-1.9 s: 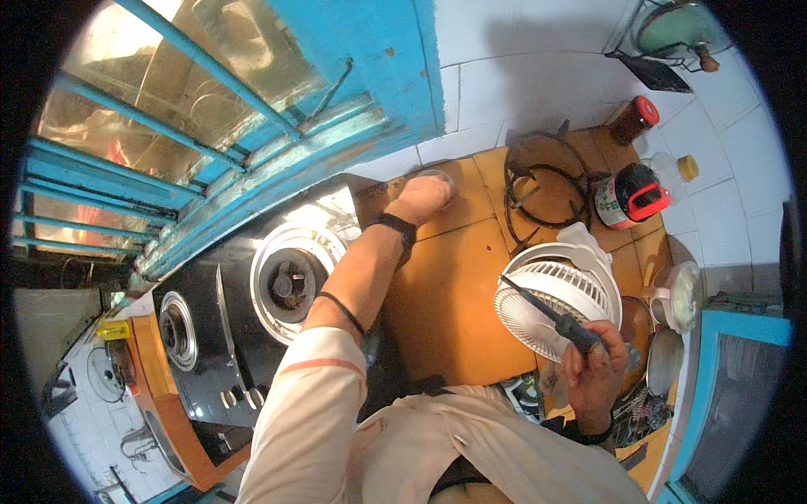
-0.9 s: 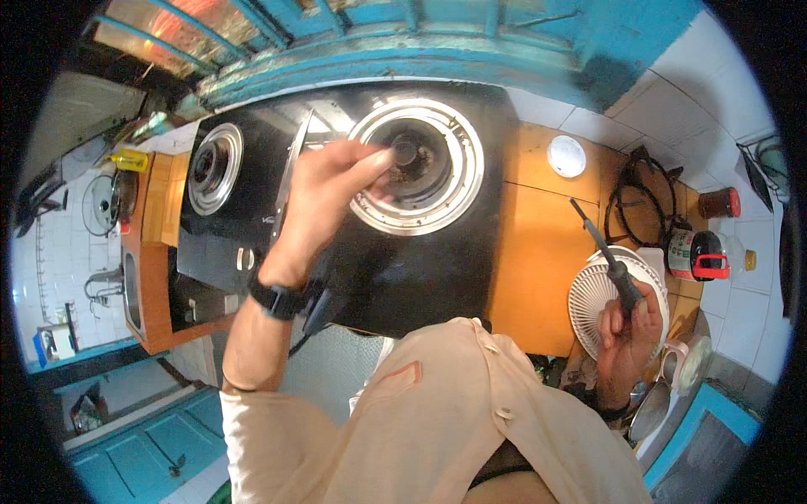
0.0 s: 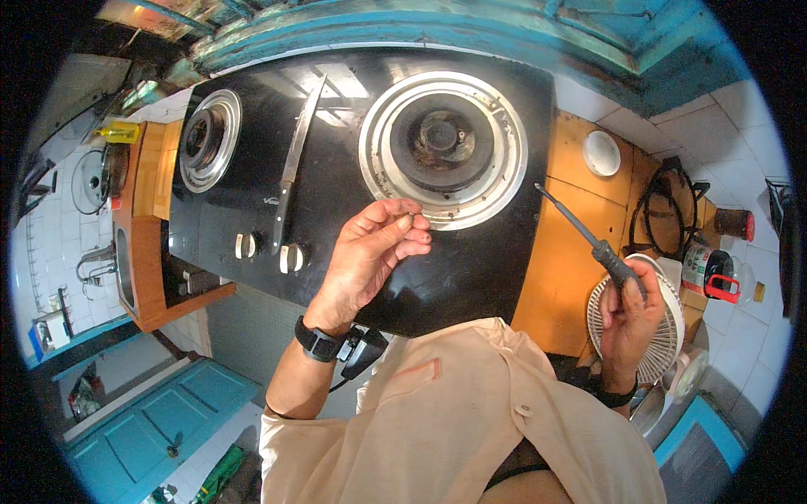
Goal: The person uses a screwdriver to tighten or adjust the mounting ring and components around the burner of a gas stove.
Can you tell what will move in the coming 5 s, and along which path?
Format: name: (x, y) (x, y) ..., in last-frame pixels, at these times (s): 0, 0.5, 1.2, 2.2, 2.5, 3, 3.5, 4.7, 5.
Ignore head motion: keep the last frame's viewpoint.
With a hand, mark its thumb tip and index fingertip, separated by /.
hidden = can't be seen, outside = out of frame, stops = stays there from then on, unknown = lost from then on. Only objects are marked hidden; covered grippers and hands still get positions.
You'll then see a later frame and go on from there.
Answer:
dark-handled screwdriver: (601, 251) (584, 248) (540, 248) (542, 250) (542, 248) (542, 245) (513, 211) (520, 202) (511, 202)
left hand: (409, 233)/(424, 219) (408, 235)/(408, 223) (426, 242)/(425, 227) (450, 221)/(446, 219) (450, 227)/(452, 219) (454, 235)/(457, 217) (448, 236)/(456, 213) (450, 246)/(458, 221) (451, 246)/(458, 222)
right hand: (636, 289)/(631, 276) (621, 284)/(616, 270) (571, 281)/(581, 264) (567, 281)/(579, 265) (567, 282)/(580, 264) (571, 281)/(585, 261) (544, 241)/(554, 224) (553, 228)/(564, 211) (539, 229)/(553, 211)

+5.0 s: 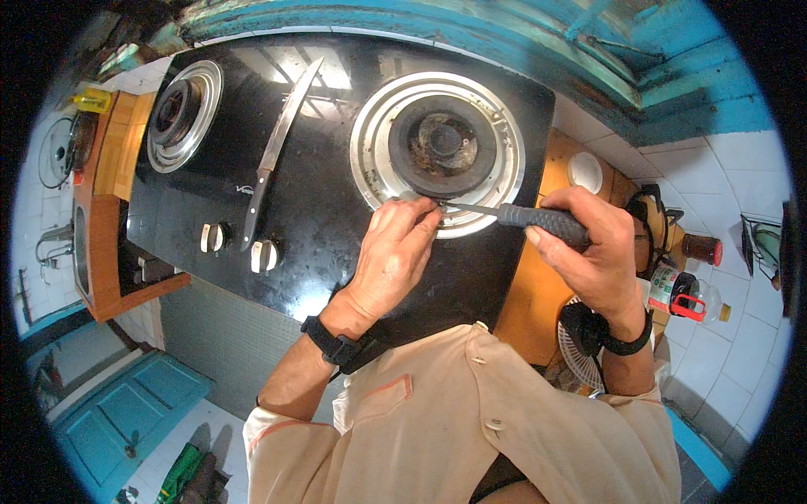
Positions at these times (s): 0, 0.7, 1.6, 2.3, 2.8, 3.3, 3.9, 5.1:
dark-handled screwdriver: (514, 215) (508, 214) (486, 198) (486, 200) (492, 198) (488, 201) (485, 203) hidden
right hand: (540, 246)/(554, 229) (535, 243)/(549, 224) (511, 219)/(506, 178) (524, 226)/(520, 196) (534, 228)/(531, 193) (516, 233)/(513, 183) (519, 224)/(514, 202) unknown

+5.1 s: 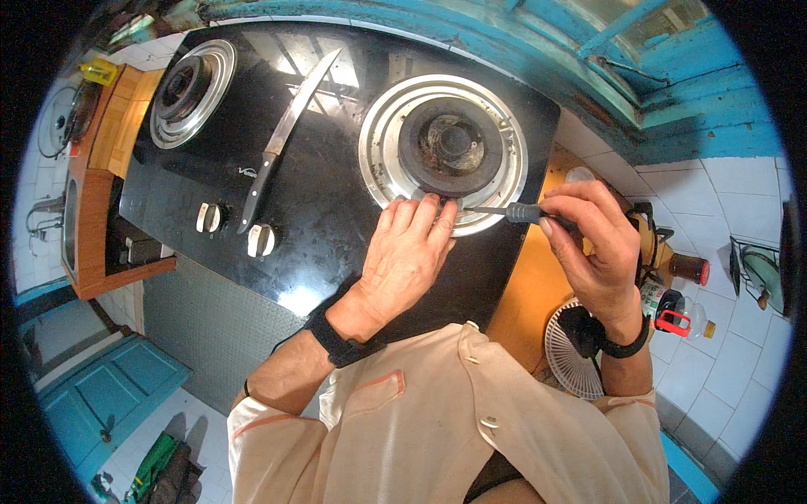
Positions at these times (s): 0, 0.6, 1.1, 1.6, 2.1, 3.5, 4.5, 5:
dark-handled screwdriver: hidden (511, 205) (509, 210) (516, 210) (525, 218) (529, 227) (516, 237) (513, 233)
left hand: (454, 258)/(462, 215) (453, 273)/(457, 216) (451, 277)/(456, 218) (442, 274)/(449, 232) (445, 252)/(451, 237) (444, 258)/(448, 241) (443, 257)/(445, 236) (444, 258)/(452, 236)

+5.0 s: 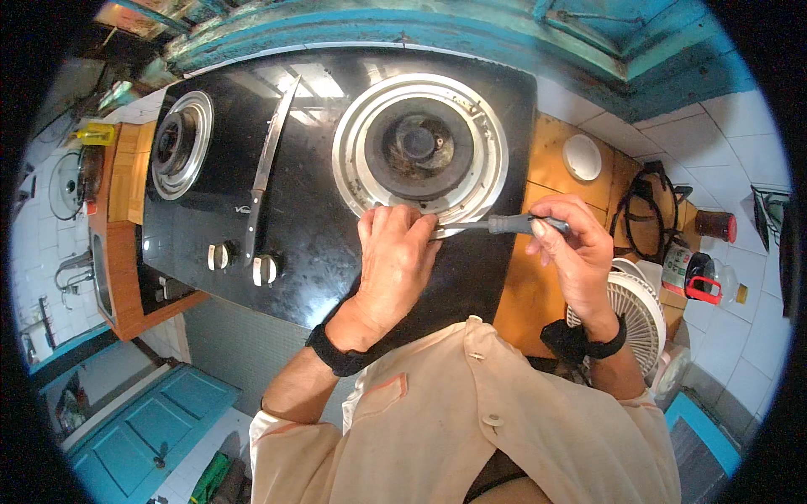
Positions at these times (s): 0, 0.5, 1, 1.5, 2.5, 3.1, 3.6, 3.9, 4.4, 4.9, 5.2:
dark-handled screwdriver: (502, 224) (507, 217) (506, 214) (500, 215) (501, 214) (497, 213) (500, 215) (494, 215) (503, 210) (494, 197) (483, 197)
left hand: (440, 259)/(443, 237) (431, 236)/(430, 226) (428, 233)/(425, 221) (428, 228)/(425, 220) (436, 266)/(420, 226) (431, 233)/(427, 216) (431, 229)/(427, 216) (431, 230)/(427, 216) (437, 225)/(429, 217) stops
right hand: (546, 240)/(545, 228) (556, 235)/(554, 221) (555, 231)/(555, 217) (544, 236)/(545, 221) (547, 237)/(548, 223) (544, 234)/(543, 220) (546, 237)/(548, 223) (540, 239)/(542, 225) (550, 233)/(551, 219) (542, 214)/(539, 196) (521, 218)/(517, 195)

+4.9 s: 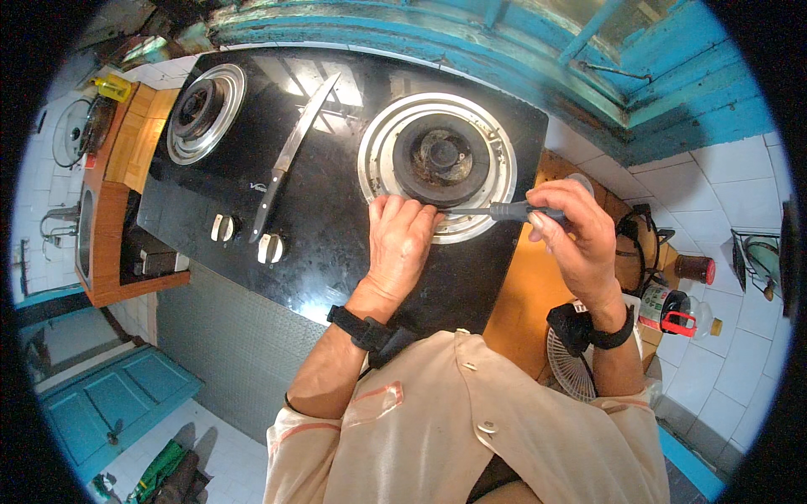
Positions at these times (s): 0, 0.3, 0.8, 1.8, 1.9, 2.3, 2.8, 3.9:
dark-handled screwdriver: (504, 212) (497, 208) (497, 211) (482, 188) (484, 189) (492, 199) (487, 192) (475, 192)
right hand: (544, 231)/(544, 215) (527, 232)/(528, 210) (529, 235)/(531, 215) (501, 202)/(500, 174) (507, 196)/(506, 172) (519, 215)/(519, 188) (509, 214)/(506, 171) (490, 214)/(489, 175)

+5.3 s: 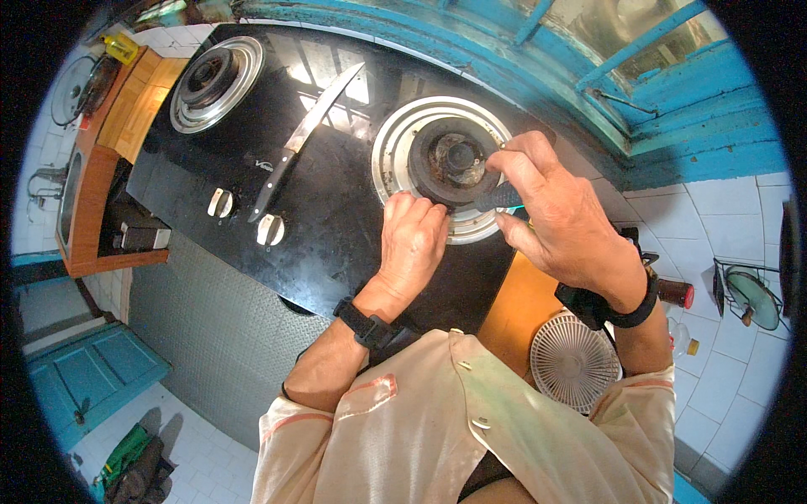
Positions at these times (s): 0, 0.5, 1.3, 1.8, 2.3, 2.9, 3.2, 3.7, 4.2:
right hand: (506, 224)/(503, 181) (504, 227)/(506, 182) (502, 227)/(507, 183) (506, 222)/(507, 185) (511, 210)/(517, 172) (512, 208)/(512, 175) (515, 212)/(515, 183) (513, 214)/(515, 190) (531, 221)/(538, 200)

